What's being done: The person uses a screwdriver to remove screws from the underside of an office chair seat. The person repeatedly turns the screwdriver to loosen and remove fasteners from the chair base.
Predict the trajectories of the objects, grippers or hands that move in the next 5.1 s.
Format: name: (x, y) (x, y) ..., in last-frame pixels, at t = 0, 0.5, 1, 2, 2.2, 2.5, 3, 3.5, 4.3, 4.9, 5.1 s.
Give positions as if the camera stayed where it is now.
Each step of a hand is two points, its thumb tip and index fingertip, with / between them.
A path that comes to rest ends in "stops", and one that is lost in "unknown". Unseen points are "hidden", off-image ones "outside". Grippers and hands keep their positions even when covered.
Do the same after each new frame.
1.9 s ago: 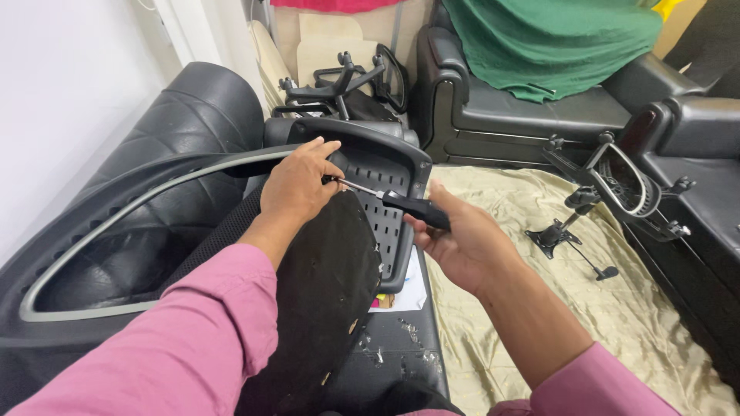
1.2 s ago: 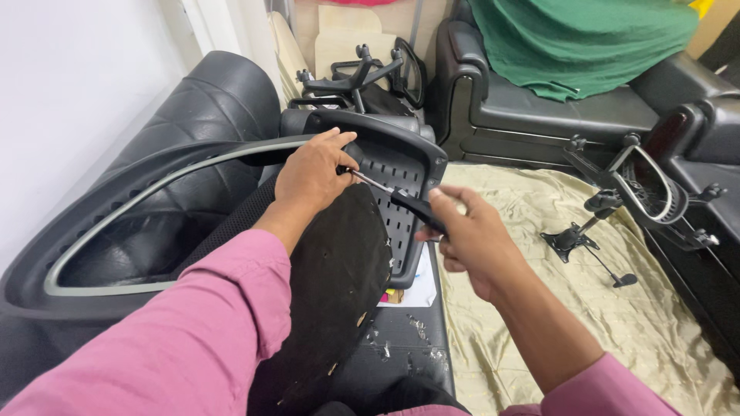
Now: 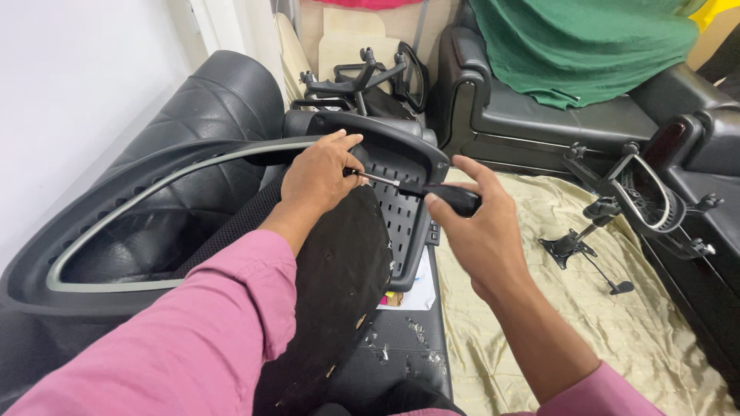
right hand: (439, 197)/(461, 164) (433, 201)/(451, 177) (430, 208)/(453, 167) (446, 203)/(456, 181) (447, 194)/(450, 185) (452, 195)/(441, 193) (446, 204)/(445, 211) (449, 206)/(455, 202) (443, 202)/(458, 185) (462, 179)/(446, 195) (443, 191)/(432, 205)

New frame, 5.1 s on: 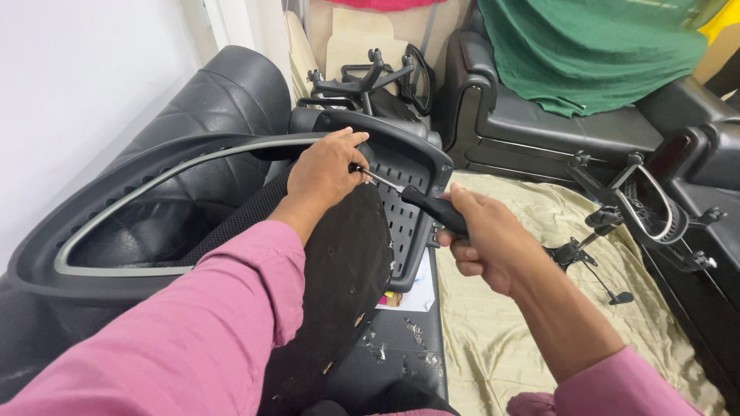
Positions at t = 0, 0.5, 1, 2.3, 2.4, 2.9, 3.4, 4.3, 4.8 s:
right hand: (445, 190)/(433, 203) (442, 191)/(450, 190) (441, 191)/(453, 182) (438, 196)/(453, 182) (436, 205)/(453, 187) (420, 199)/(441, 181) (434, 205)/(453, 177) (445, 176)/(427, 200) (432, 217)/(437, 192)

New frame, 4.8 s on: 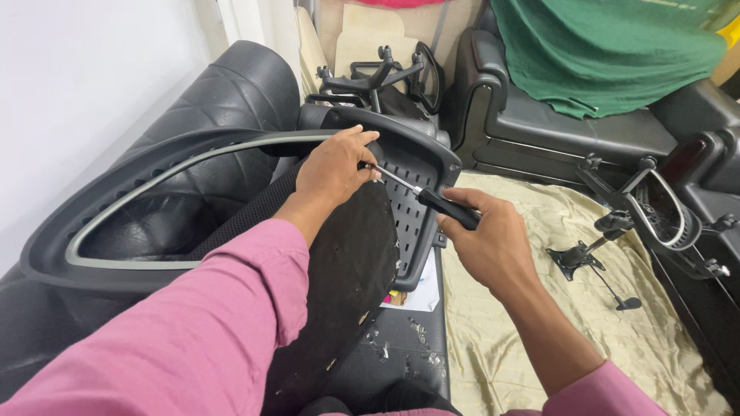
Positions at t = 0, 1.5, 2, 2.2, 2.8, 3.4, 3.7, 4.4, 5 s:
black-handled screwdriver: (429, 198) (350, 200) (392, 240) (405, 268) (407, 324) (406, 331) (409, 335) (401, 308) (397, 264)
small metal screw: (368, 165) (330, 207) (367, 257) (380, 284) (391, 341) (382, 344) hidden hidden hidden
left hand: (375, 178)/(373, 171) (319, 202)/(331, 200) (362, 256)/(369, 259) (373, 281)/(379, 280) (386, 340)/(389, 339) (366, 361)/(359, 346) (364, 352)/(363, 346) (373, 316)/(368, 310) (381, 236)/(393, 224)
right hand: (440, 219)/(446, 194) (324, 226)/(324, 220) (370, 261)/(372, 259) (387, 283)/(389, 284) (396, 337)/(397, 339) (392, 347)/(395, 346) (397, 352)/(398, 352) (388, 313)/(392, 323) (396, 273)/(394, 281)

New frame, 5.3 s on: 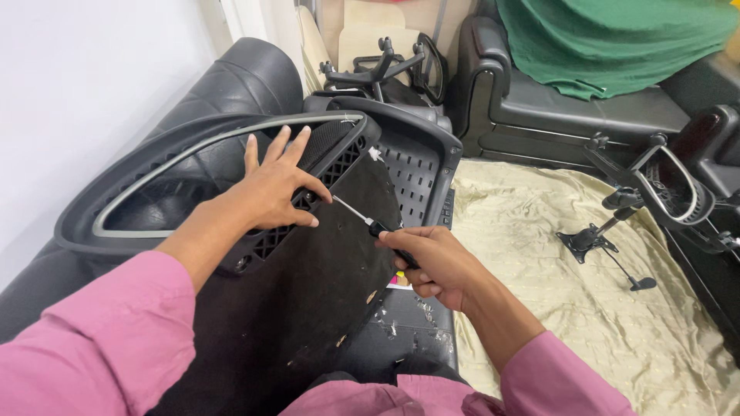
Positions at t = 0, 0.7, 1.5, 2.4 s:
left hand: (312, 227)/(323, 204) (325, 219)/(338, 140) (335, 223)/(305, 127) (343, 191)/(310, 125)
right hand: (388, 237)/(388, 252) (394, 224)/(384, 260) (392, 213)/(380, 230) (401, 190)/(382, 206)

